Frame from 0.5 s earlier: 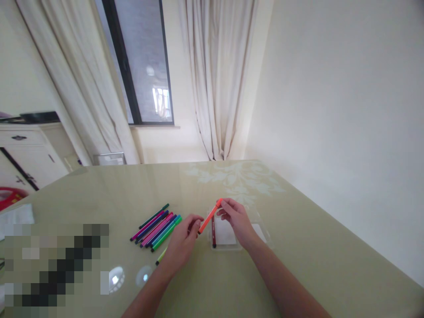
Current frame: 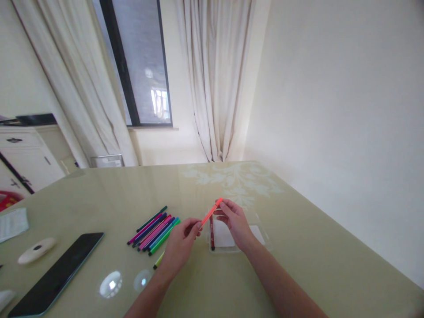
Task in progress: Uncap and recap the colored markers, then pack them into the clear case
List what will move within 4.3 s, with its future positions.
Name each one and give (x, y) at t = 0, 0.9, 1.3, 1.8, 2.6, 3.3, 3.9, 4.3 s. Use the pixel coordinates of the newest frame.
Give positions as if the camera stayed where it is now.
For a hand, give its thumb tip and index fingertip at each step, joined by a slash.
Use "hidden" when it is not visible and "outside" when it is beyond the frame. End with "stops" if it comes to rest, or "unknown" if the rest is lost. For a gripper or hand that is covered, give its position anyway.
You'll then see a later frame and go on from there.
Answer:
orange marker: (211, 213) (220, 212) (219, 225) (214, 233) stops
yellow marker: (168, 250) (168, 250) (168, 250) (168, 250) (168, 250) (181, 231) (217, 217) (222, 221)
left hand: (203, 222)/(204, 225) (207, 228)/(208, 234) (217, 253)/(219, 236) (215, 254)/(219, 236) (218, 254)/(222, 239) (192, 221)/(191, 229) (209, 226)/(208, 228) (215, 237)/(220, 237)
right hand: (220, 202)/(217, 204) (224, 200)/(220, 199) (218, 213)/(218, 212) (215, 220)/(214, 218) (217, 227)/(214, 225) (217, 219)/(215, 220) (221, 210)/(217, 210) (224, 208)/(222, 209)

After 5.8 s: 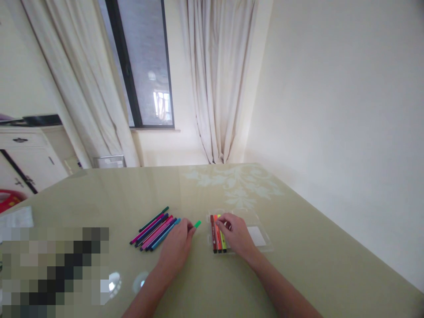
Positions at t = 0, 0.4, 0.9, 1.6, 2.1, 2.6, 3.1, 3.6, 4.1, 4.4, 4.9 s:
bright green marker: (188, 235) (218, 218) (219, 223) (227, 231) stops
light blue marker: (166, 235) (166, 235) (166, 235) (166, 235) (166, 235) (179, 234) (218, 219) (219, 222) (221, 227) (235, 222) (228, 233)
left hand: (194, 227)/(194, 232) (212, 229)/(214, 228) (214, 231)/(221, 239) (220, 254)/(226, 238) (219, 250)/(226, 236) (182, 227)/(181, 230) (211, 230)/(213, 229) (212, 230)/(218, 238) (218, 235)/(223, 250) (223, 256)/(230, 239) (217, 255)/(232, 245)
right hand: (217, 222)/(216, 226) (223, 210)/(222, 215) (218, 216)/(216, 217) (223, 223)/(221, 226) (225, 222)/(226, 227) (227, 215)/(226, 222) (226, 209)/(224, 214) (223, 212)/(222, 214) (221, 213)/(222, 219) (231, 209)/(232, 215) (226, 223)/(227, 226)

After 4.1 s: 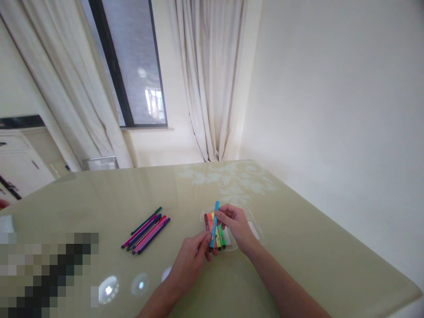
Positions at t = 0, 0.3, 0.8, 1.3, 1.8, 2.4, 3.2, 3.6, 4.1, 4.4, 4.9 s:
light blue marker: (215, 225) (229, 219) (223, 230) stops
dark purple marker: (154, 236) (154, 236) (154, 236) (154, 236) (201, 225) (216, 217) (226, 231) (226, 231) (226, 231) (226, 231) (210, 231)
left hand: (212, 233)/(218, 247) (218, 253)/(225, 236) (212, 252)/(227, 241) (161, 226)/(159, 224) (200, 224)/(202, 227) (213, 236)/(215, 227) (218, 252)/(227, 238) (220, 251)/(228, 241) (219, 251)/(228, 243) (219, 249)/(228, 242) (159, 225)/(158, 224)
right hand: (214, 211)/(216, 216) (225, 207)/(226, 213) (221, 221)/(222, 223) (224, 211)/(224, 218) (205, 223)/(205, 228) (221, 206)/(219, 207) (226, 220)/(224, 218) (225, 214)/(219, 216) (224, 214)/(217, 215) (225, 214)/(218, 215) (227, 216)/(218, 218)

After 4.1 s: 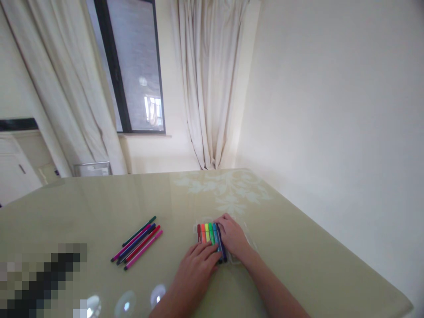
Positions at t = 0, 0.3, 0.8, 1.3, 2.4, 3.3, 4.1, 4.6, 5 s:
clear plastic case: (227, 243) (227, 243) (227, 243) (218, 242) (209, 241) stops
dark purple marker: (221, 242) (221, 243) (204, 242) stops
pink marker: (144, 250) (144, 250) (144, 250) (202, 234) (216, 235) (213, 240) stops
red marker: (142, 244) (142, 244) (142, 244) (142, 244) (142, 244) (142, 244) (150, 244) (201, 235) (210, 229)
left hand: (214, 264)/(223, 255) (214, 262)/(223, 254) (152, 236)/(151, 234) (201, 237)/(205, 234) (206, 261)/(209, 241) (208, 263)/(216, 244) (151, 239)/(150, 236) (200, 236)/(203, 235) (204, 242)/(208, 237)
right hand: (220, 224)/(213, 225) (221, 224)/(213, 225) (223, 227)/(214, 228) (202, 231)/(201, 233) (215, 217)/(217, 222) (210, 228)/(211, 228) (217, 221)/(216, 228) (204, 227)/(203, 233) (212, 220)/(209, 220)

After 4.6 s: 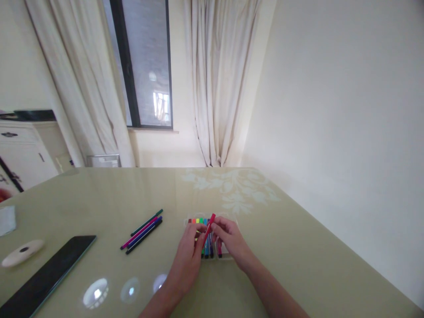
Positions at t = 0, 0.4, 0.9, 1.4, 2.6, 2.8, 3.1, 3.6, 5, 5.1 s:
red marker: (208, 231) (218, 227) (222, 239) stops
black marker: (144, 238) (144, 238) (144, 238) (144, 238) (214, 229) (223, 230) (229, 234) (223, 240) stops
left hand: (206, 233)/(209, 232) (210, 239)/(213, 234) (215, 258)/(226, 246) (197, 236)/(201, 232) (212, 240)/(213, 235) (220, 255)/(220, 235) (217, 261)/(221, 242) (213, 259)/(225, 242) (211, 247)/(215, 239) (182, 228)/(185, 229)
right hand: (210, 224)/(209, 230) (219, 217)/(215, 217) (221, 226)/(218, 229) (223, 225)/(222, 230) (220, 215)/(218, 214) (223, 213)/(221, 213) (225, 216)/(226, 218) (222, 230)/(221, 225) (222, 228)/(219, 232) (224, 226)/(221, 229)

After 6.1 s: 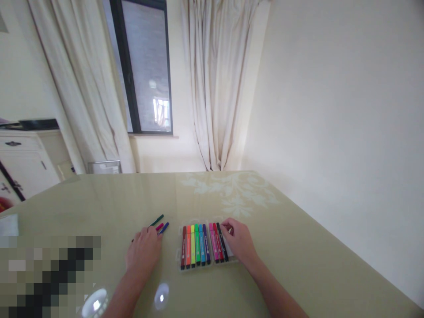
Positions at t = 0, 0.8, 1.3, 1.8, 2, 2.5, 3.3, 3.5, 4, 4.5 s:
dark blue marker: (154, 239) (220, 233) (225, 240) stops
magenta marker: (146, 240) (146, 240) (146, 240) (146, 240) (147, 239) (188, 231) (215, 228) (214, 228) (235, 229) (228, 238)
left hand: (157, 233)/(156, 236) (214, 245)/(218, 240) (217, 260)/(228, 246) (209, 248)/(216, 238) (157, 233)/(159, 230) (188, 227)/(190, 228) (209, 237)/(209, 235) (209, 238)/(209, 235) (222, 263)/(226, 245) (218, 260)/(230, 246)
right hand: (223, 226)/(221, 229) (221, 216)/(219, 224) (221, 229)/(222, 230) (224, 224)/(224, 231) (228, 219)/(228, 226) (215, 224)/(215, 233) (217, 223)/(212, 221) (216, 223)/(211, 221) (231, 218)/(228, 224) (225, 229)/(224, 231)

